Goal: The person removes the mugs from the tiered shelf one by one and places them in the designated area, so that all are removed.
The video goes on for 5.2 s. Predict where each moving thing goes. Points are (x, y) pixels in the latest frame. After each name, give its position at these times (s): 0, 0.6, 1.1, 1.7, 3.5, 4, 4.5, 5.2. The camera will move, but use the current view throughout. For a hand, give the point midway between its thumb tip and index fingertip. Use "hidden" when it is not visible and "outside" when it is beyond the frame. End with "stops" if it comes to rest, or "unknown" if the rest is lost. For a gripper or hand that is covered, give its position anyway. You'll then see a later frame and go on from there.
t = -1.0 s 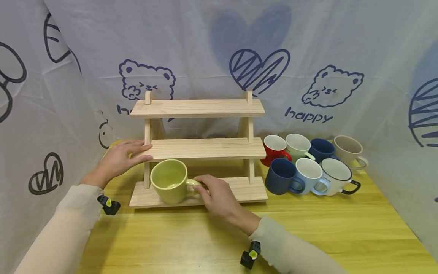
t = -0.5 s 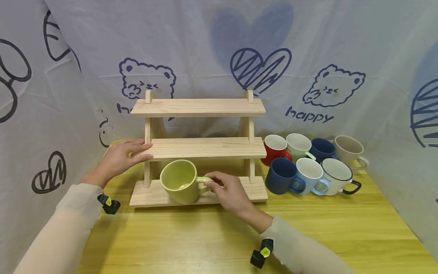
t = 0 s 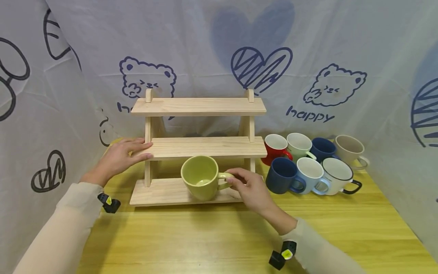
yellow-green mug: (201, 177) (236, 166) (269, 158) (305, 150) hidden (382, 167) (372, 172) (365, 175)
right hand: (224, 175) (258, 166) (290, 161) (326, 156) unknown

